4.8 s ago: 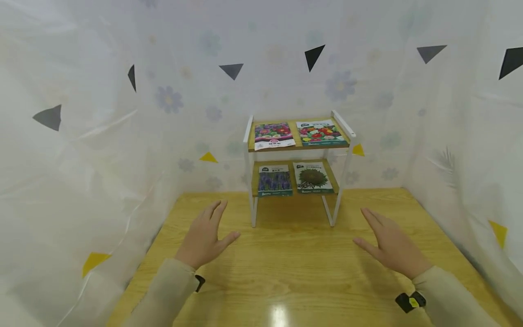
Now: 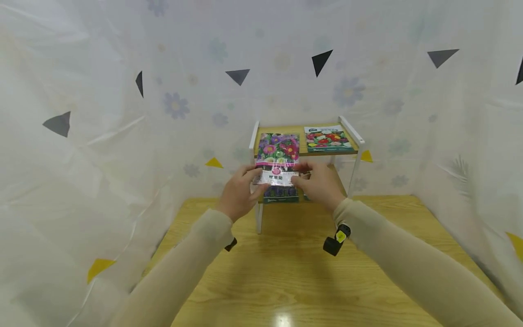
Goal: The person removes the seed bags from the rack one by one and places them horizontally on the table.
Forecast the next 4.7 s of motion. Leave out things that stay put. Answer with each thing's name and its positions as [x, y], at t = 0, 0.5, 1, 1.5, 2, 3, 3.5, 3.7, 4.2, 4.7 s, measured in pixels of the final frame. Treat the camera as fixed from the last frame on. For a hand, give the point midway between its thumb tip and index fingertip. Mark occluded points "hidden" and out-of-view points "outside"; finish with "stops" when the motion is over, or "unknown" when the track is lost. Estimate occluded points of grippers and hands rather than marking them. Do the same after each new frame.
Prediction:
pink and purple flower seed bag: [278, 159] [277, 172] [276, 188] [263, 212] [247, 246] [238, 265] stops
left hand: [268, 178] [262, 188] [260, 200] [249, 223] [233, 253] [225, 270] stops
right hand: [294, 173] [295, 189] [296, 203] [281, 224] [264, 254] [255, 274] stops

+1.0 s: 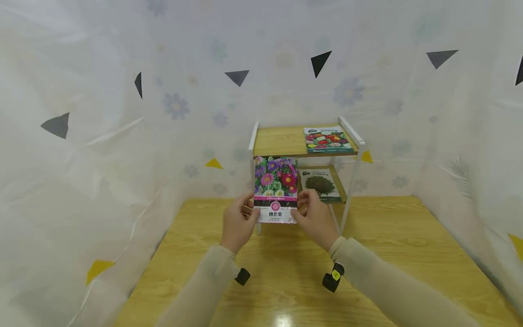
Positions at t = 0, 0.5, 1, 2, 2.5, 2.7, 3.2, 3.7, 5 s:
pink and purple flower seed bag: [276, 189] [263, 213] [247, 248] [238, 266] stops
left hand: [260, 201] [249, 224] [233, 255] [224, 272] [225, 274] [225, 275] [224, 276] [224, 275] [245, 234]
right hand: [296, 204] [281, 226] [264, 256] [255, 275] [254, 276] [254, 276] [254, 277] [257, 274] [336, 213]

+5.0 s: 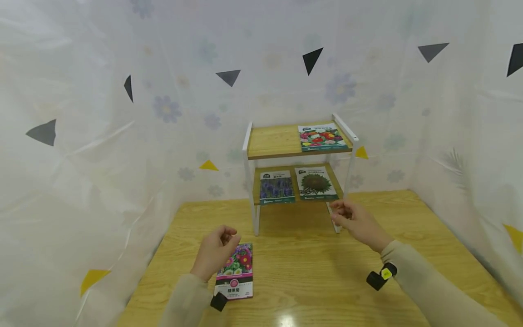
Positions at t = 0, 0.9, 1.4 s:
left hand: [241, 236] [268, 181] [292, 150]
right hand: [332, 212] [348, 173] [344, 144]

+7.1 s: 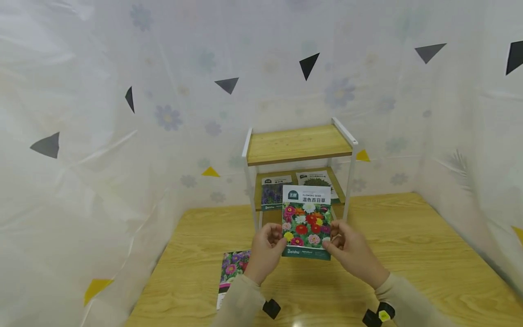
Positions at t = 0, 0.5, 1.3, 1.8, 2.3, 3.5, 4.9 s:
green and white zinnia seed bag: [306, 222] [296, 245] [286, 264] [283, 271] [282, 274] stops
left hand: [288, 234] [283, 251] [273, 272] [271, 273] [269, 275] [268, 280] [270, 276]
right hand: [326, 237] [316, 259] [305, 274] [299, 280] stops

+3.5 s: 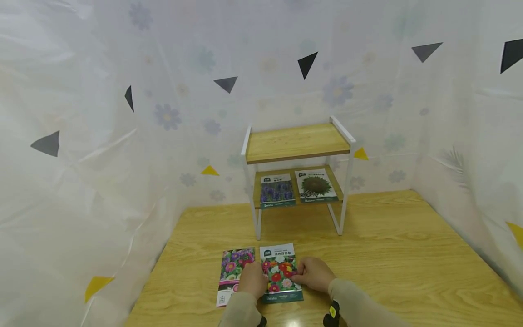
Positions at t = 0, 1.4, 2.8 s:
left hand: [268, 277] [269, 273] [271, 209]
right hand: [297, 278] [298, 274] [302, 215]

